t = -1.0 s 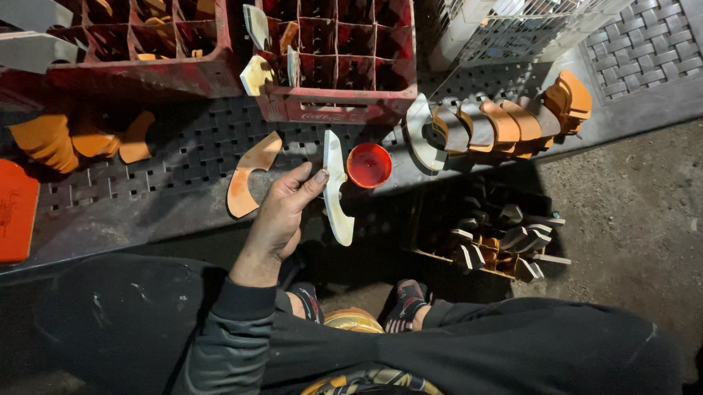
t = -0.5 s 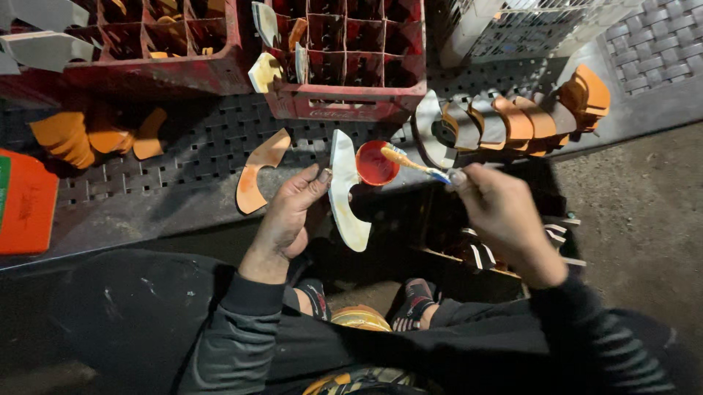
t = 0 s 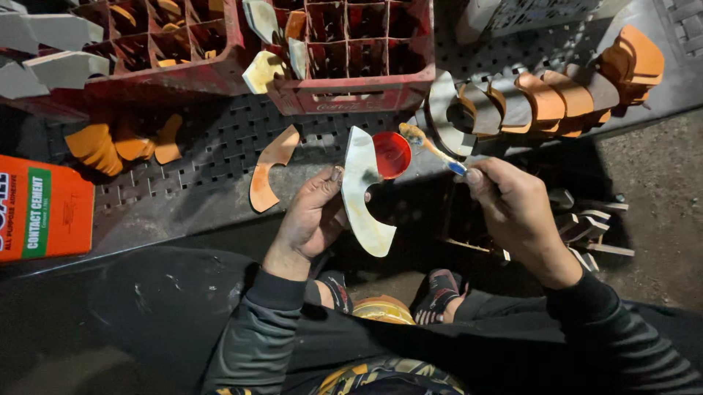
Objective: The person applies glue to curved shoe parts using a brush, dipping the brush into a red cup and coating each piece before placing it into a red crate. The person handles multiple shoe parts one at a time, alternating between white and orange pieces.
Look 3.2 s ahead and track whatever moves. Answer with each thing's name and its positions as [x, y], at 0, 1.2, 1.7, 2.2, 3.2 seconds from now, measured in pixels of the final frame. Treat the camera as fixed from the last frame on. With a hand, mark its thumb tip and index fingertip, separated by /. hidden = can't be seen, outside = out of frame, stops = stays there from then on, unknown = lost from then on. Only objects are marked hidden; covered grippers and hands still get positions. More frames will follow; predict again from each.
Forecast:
white curved shoe part: [357, 192] [376, 210] [369, 204] [360, 202] [373, 218]
glue toothbrush with blue handle: [442, 156] [414, 184] [402, 210] [432, 184] [437, 166]
left hand: [335, 174]/[354, 174] [357, 190]/[378, 189] [344, 187]/[370, 181] [339, 184]/[364, 179] [354, 196]/[379, 194]
right hand: [469, 174]/[466, 172] [431, 201]/[429, 182] [426, 222]/[419, 204] [446, 200]/[442, 180] [454, 180]/[457, 165]

